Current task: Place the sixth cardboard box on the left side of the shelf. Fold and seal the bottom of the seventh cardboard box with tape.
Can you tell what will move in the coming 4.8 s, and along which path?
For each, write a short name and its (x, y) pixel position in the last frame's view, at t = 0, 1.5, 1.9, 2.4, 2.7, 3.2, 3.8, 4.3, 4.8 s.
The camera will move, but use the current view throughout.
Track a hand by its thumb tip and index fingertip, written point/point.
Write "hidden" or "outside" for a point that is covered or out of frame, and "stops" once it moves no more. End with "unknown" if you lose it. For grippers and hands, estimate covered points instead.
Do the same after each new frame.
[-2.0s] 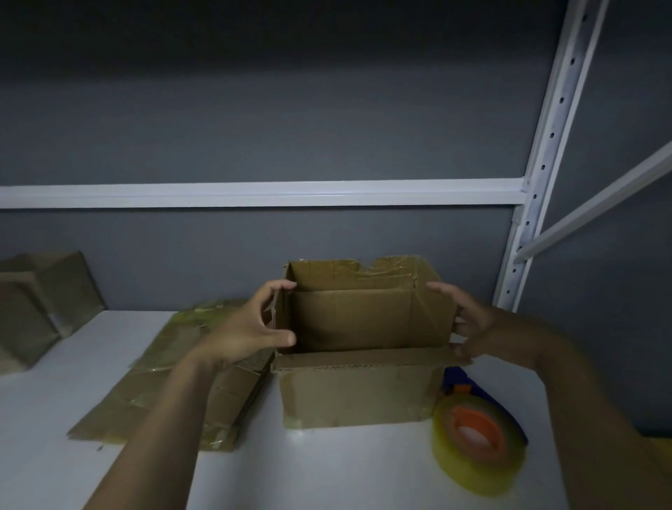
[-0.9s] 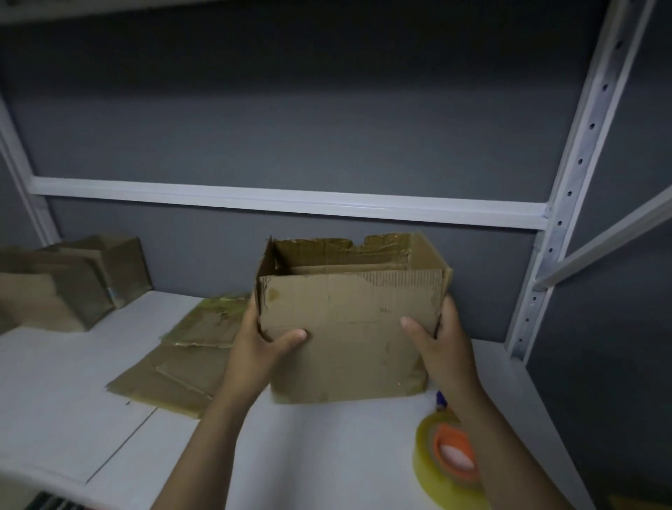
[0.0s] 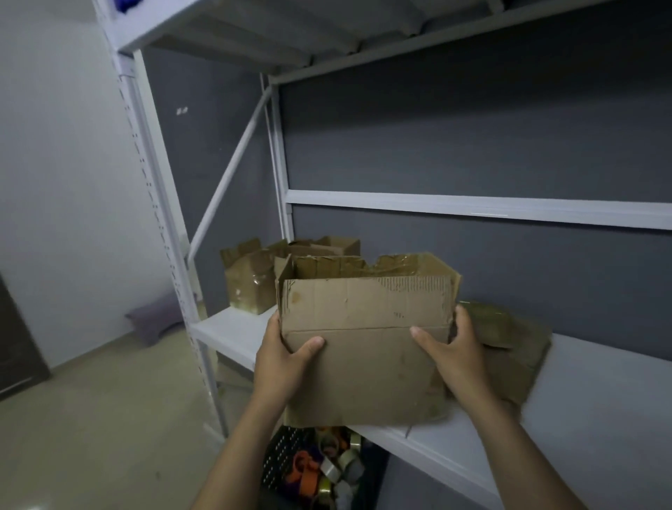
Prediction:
large brown cardboard box: (368, 342) (263, 309) (229, 307) (217, 291) (218, 291) (210, 286) (268, 294) hidden hidden
small cardboard box with yellow label: (487, 324) (487, 324) (487, 324) (487, 324) (487, 324) (487, 324) (467, 324) (475, 324) (529, 284)
left hand: (321, 334)/(290, 304) (219, 307)/(214, 286) (185, 305)/(176, 289) (193, 287)/(170, 264) (200, 295)/(175, 271) (264, 304)/(256, 299) (429, 313)/(423, 309) (438, 302)/(446, 302) (491, 263)/(487, 260)
right hand: (412, 328)/(441, 302) (277, 308)/(306, 295) (241, 314)/(265, 294) (225, 310)/(245, 277) (231, 304)/(248, 280) (320, 319)/(334, 304) (456, 333)/(464, 306) (471, 328)/(470, 315) (583, 268)/(574, 267)

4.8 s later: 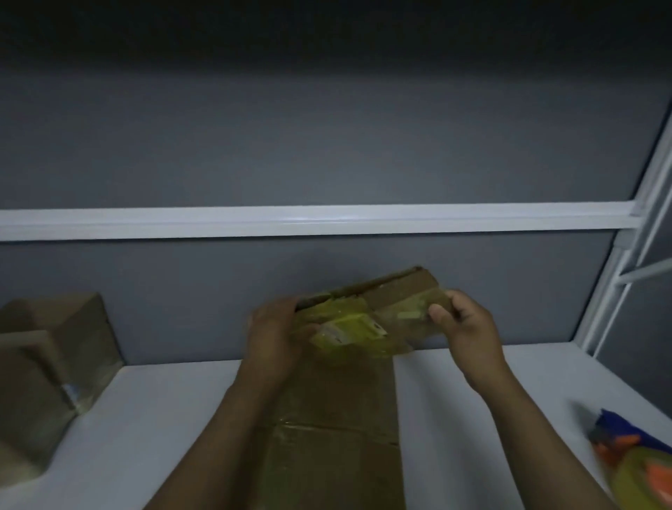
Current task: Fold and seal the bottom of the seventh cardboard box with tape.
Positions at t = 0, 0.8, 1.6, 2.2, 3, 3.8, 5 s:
small cardboard box with yellow label: (362, 318) (494, 413) (512, 396) (526, 396) (527, 395) (573, 421) outside
blue and orange tape dispenser with roll: (643, 468) (643, 468) (643, 468) (643, 468) (643, 468) (643, 468) (580, 357)
left hand: (321, 318)/(311, 305) (540, 383)/(525, 401) (472, 330)/(461, 339) (535, 400)/(503, 372) (500, 376)/(472, 372) (582, 432)/(505, 367) (515, 330)/(531, 341)
right hand: (431, 305)/(424, 308) (526, 340)/(529, 323) (564, 353)/(545, 333) (566, 366)/(542, 357) (538, 379)/(532, 351) (606, 416)/(588, 376) (569, 362)/(556, 312)

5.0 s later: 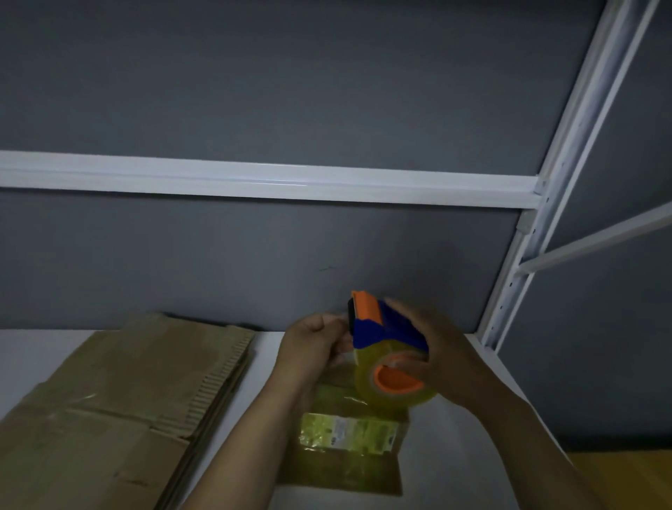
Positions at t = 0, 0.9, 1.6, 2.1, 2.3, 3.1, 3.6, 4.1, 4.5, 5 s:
small cardboard box with yellow label: (346, 426) (346, 426) (362, 421) (372, 427) (374, 425) (356, 433) (360, 464) (366, 473) (379, 485) (381, 475)
blue and orange tape dispenser with roll: (390, 355) (431, 363) (398, 376) (410, 380) (423, 379) (429, 402) (446, 426) (485, 466) (493, 493) outside
left hand: (343, 318)/(352, 332) (327, 347)/(326, 355) (314, 367)/(309, 381) (356, 438)/(348, 343) (361, 432)/(359, 354) (337, 433)/(340, 348) (353, 452)/(351, 366) (367, 474)/(360, 388) (381, 481)/(370, 392) (382, 478)/(367, 392)
right hand: (384, 360)/(384, 300) (414, 357)/(390, 314) (384, 373)/(355, 340) (391, 376)/(368, 343) (403, 374)/(383, 336) (397, 383)/(374, 353) (406, 410)/(389, 359) (440, 448)/(421, 393) (454, 476)/(433, 406) (501, 507)/(475, 433)

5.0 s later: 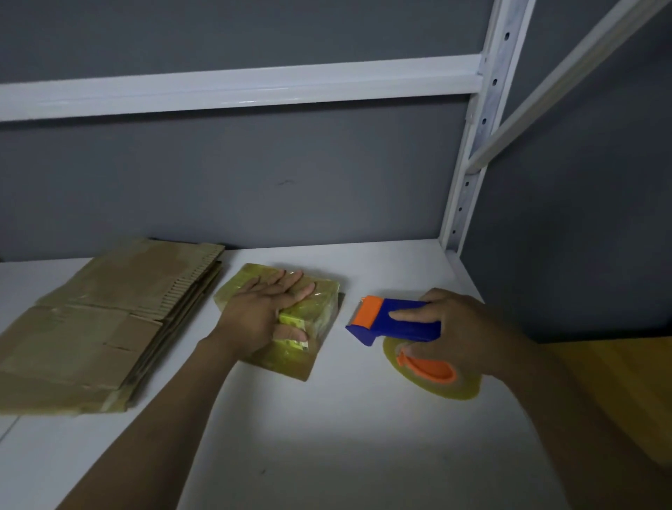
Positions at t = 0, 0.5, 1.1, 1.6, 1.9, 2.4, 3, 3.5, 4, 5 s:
small cardboard box with yellow label: (281, 318) (275, 318) (270, 333) (257, 340) (251, 342) (257, 337) (298, 298) (278, 286) (278, 286) (296, 294)
blue and orange tape dispenser with roll: (418, 347) (376, 342) (379, 372) (373, 370) (373, 370) (373, 370) (381, 370) (350, 308) (331, 308) (377, 320)
left hand: (307, 335)/(309, 280) (312, 330)/(311, 278) (301, 346)/(311, 282) (285, 352)/(293, 287) (282, 352)/(282, 283) (246, 352)/(242, 289) (288, 348)/(297, 304) (345, 330)/(330, 272) (281, 265)/(284, 279) (261, 306)/(266, 315)
right hand: (400, 349)/(391, 300) (360, 321)/(367, 300) (394, 331)/(394, 317) (299, 305)/(320, 294) (286, 302)/(309, 280) (260, 331)/(271, 311) (395, 351)/(407, 346) (370, 307)/(390, 261) (344, 309)/(337, 239) (372, 321)/(355, 271)

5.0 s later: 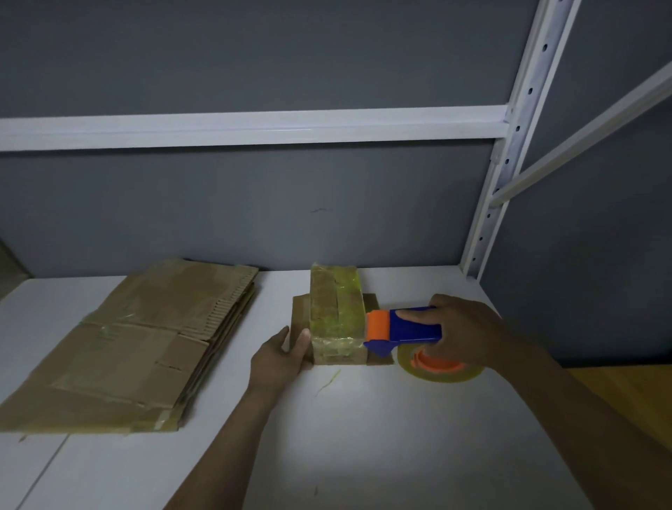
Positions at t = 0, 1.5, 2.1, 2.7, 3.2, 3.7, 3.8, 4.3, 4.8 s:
small cardboard box with yellow label: (337, 318) (320, 313) (333, 313) (326, 315) (320, 316) (320, 314) (320, 314) (321, 313) (320, 320)
blue and orange tape dispenser with roll: (426, 345) (422, 358) (449, 366) stops
left hand: (306, 328)/(308, 337) (347, 371)/(329, 315) (336, 331)/(338, 309) (331, 336)/(336, 313) (293, 346)/(312, 317) (309, 354)/(314, 325) (320, 360)/(315, 324) (320, 343)/(312, 328) (304, 351)/(315, 325)
right hand: (414, 345)/(397, 297) (400, 345)/(396, 309) (390, 321)/(384, 329) (355, 329)/(352, 346) (351, 344)/(340, 310) (335, 351)/(335, 316) (331, 351)/(335, 315) (325, 341)/(339, 333) (347, 337)/(338, 324)

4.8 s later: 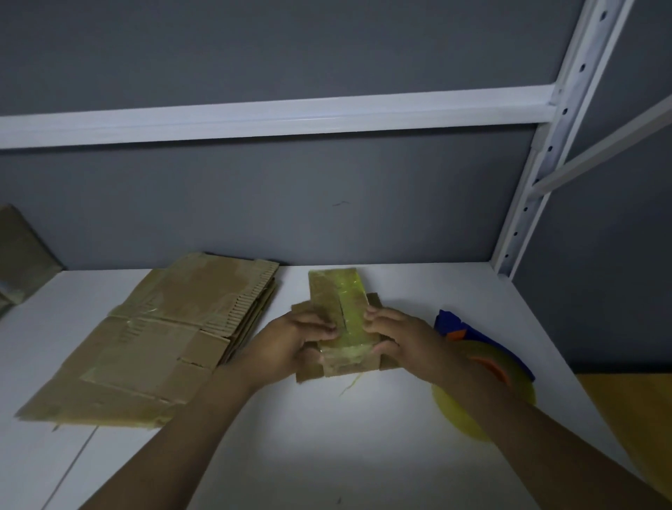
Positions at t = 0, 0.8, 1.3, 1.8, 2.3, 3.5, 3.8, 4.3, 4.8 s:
small cardboard box with yellow label: (342, 321) (351, 326) (362, 309) (366, 305) stops
blue and orange tape dispenser with roll: (483, 373) (483, 373) (477, 376) (455, 339) (434, 321) (430, 339) (426, 335) (470, 345) (466, 354)
left hand: (325, 352)/(337, 324) (334, 350)/(318, 303) (380, 355)/(365, 326) (440, 339)/(421, 317) (371, 265)/(389, 293) (337, 304)/(342, 291) (363, 327)/(359, 291) (359, 356)/(360, 303) (369, 362)/(365, 302)
right hand: (371, 339)/(361, 324) (390, 342)/(383, 325) (458, 351)/(475, 317) (458, 329)/(475, 303) (420, 325)/(421, 252) (407, 339)/(397, 284) (404, 335)/(395, 282) (450, 345)/(435, 290) (432, 339)/(424, 313)

